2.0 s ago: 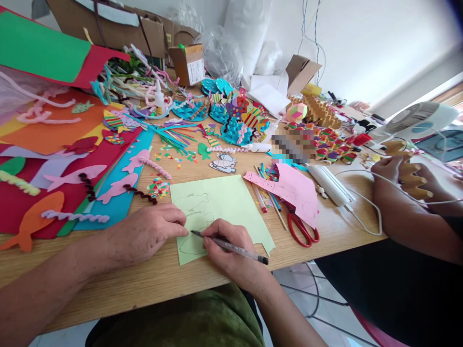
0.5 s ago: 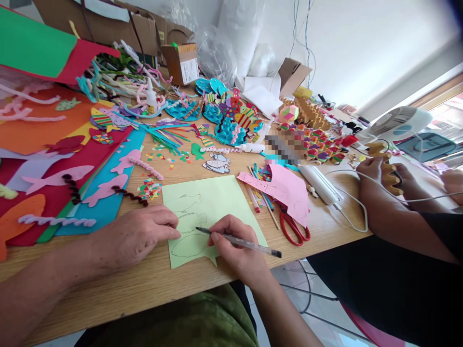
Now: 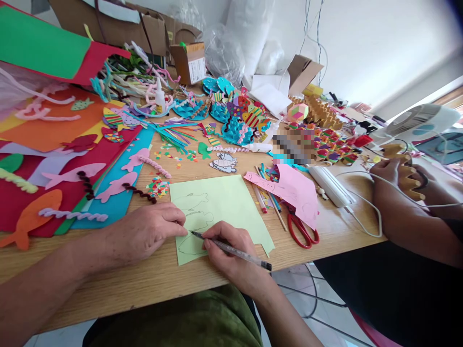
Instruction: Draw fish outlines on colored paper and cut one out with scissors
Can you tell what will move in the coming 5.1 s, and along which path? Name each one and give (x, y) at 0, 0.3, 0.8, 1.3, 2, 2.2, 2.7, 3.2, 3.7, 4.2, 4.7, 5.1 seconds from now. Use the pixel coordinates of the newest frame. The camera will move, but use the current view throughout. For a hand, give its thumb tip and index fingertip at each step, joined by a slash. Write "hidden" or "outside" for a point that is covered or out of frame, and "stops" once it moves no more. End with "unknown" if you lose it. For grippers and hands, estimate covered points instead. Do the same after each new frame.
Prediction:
right hand: (208, 243)/(202, 244) (208, 242)/(202, 243) (208, 241)/(204, 243) (209, 241)/(205, 245) (210, 241)/(206, 245) (211, 241)/(206, 245) (211, 241)/(207, 244) (213, 241)/(209, 244) (214, 240)/(209, 243) (214, 239)/(211, 244) stops

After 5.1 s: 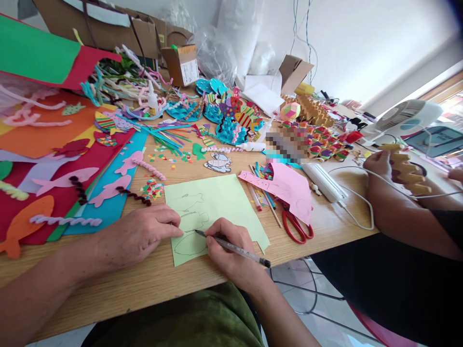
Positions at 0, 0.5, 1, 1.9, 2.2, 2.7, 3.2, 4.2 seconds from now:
black and clear pen: (233, 248) (263, 245) (273, 263) hidden hidden (257, 213) (255, 213) (293, 206)
light green paper with fish outlines: (211, 214) (211, 214) (211, 214) (211, 214) (211, 214) (209, 217) (213, 219) (224, 224)
left hand: (163, 227)/(183, 240) (160, 225)/(181, 238) (154, 207)/(174, 215) (166, 207)/(183, 218) (160, 195)/(176, 202) (176, 182)/(184, 177) (195, 188)/(197, 184) (235, 194)/(245, 168)
right hand: (211, 239)/(208, 242) (235, 230)/(234, 231) (250, 239)/(245, 238) unknown

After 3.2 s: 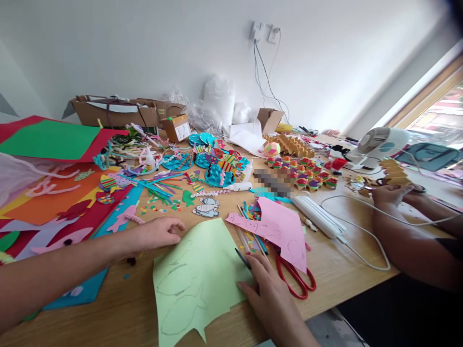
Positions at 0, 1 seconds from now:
black and clear pen: (245, 261) (272, 255)
light green paper with fish outlines: (203, 273) (204, 282)
left hand: (180, 239)/(185, 233) (197, 254)/(216, 221)
right hand: (246, 282)/(238, 259) (254, 261)/(251, 244)

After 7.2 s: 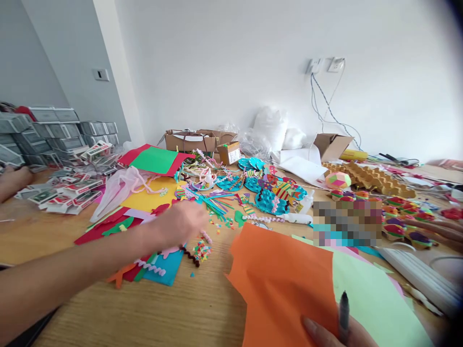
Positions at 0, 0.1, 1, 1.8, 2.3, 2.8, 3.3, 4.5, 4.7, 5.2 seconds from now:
black and clear pen: hidden hidden (329, 318) hidden hidden (359, 315) (349, 293) outside (318, 286) (331, 287)
orange paper sheet: hidden hidden (273, 294) hidden hidden (295, 301) (286, 288) (239, 269) (231, 270) (252, 244)
small green patterned fish cutout: (162, 192) (163, 192) (167, 190) (165, 188) (159, 198) (159, 208) stops
left hand: (199, 228)/(197, 233) (178, 202)/(177, 200) (169, 195)/(167, 191) (168, 193)/(167, 188) (165, 198)/(163, 197) (179, 197)/(179, 198) (237, 248)/(235, 221) (224, 255)/(225, 253) (217, 247)/(221, 241) (228, 240)/(234, 228)

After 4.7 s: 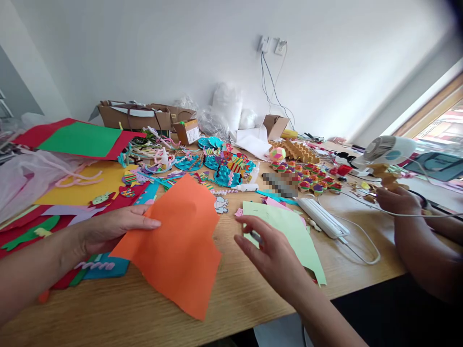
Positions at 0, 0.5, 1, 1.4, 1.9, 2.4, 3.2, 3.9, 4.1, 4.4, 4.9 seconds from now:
black and clear pen: (254, 234) (261, 232) (331, 295) (278, 293) (208, 333) (220, 307) (234, 266) (261, 229) (268, 233) (263, 260) (254, 289)
orange paper sheet: (177, 241) (199, 211) (203, 209) (194, 256) (202, 250) (209, 253) (216, 256) stops
white paper fish template: (220, 200) (220, 200) (220, 200) (220, 200) (220, 200) (220, 200) (220, 200) (221, 200) (221, 200) (224, 253) (222, 296)
left hand: (166, 224)/(174, 218) (172, 214)/(184, 202) unknown
right hand: (236, 237)/(231, 225) (232, 234)/(231, 238) (274, 249)/(267, 246) (232, 299)/(225, 311) (208, 308)/(207, 310) (223, 304)/(217, 295) (234, 264)/(223, 262) (242, 230)/(241, 236) (246, 225)/(244, 226) (239, 252)/(232, 247) (226, 304)/(223, 293)

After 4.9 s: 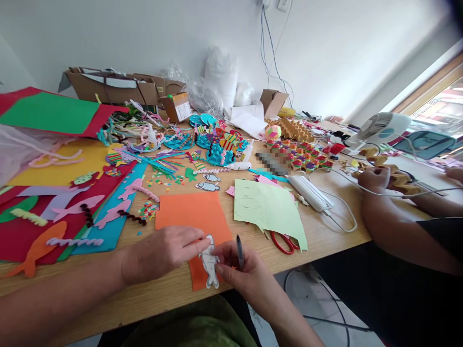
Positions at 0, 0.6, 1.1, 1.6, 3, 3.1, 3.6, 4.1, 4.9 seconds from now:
black and clear pen: (241, 255) (229, 251) (225, 248) (223, 246) (215, 245) (210, 252) (208, 258) (202, 260) (206, 256)
white paper fish template: (210, 262) (213, 259) (213, 254) (208, 254) (203, 251) (203, 252) (200, 252) (196, 252) (196, 253)
left hand: (197, 248)/(210, 245) (177, 251)/(190, 240) (184, 252)/(199, 236) (185, 244)/(197, 225) (181, 249)/(200, 247) (182, 249)/(201, 247) (172, 235)/(194, 239) (181, 241)/(199, 248) (179, 243)/(200, 246)
right hand: (214, 269)/(212, 260) (222, 264)/(220, 268) (221, 260)/(224, 263) (216, 259)/(214, 261) (217, 260)/(210, 255) (214, 267)/(201, 252) (207, 270)/(193, 250) (204, 268)/(190, 255) (207, 264)/(190, 252)

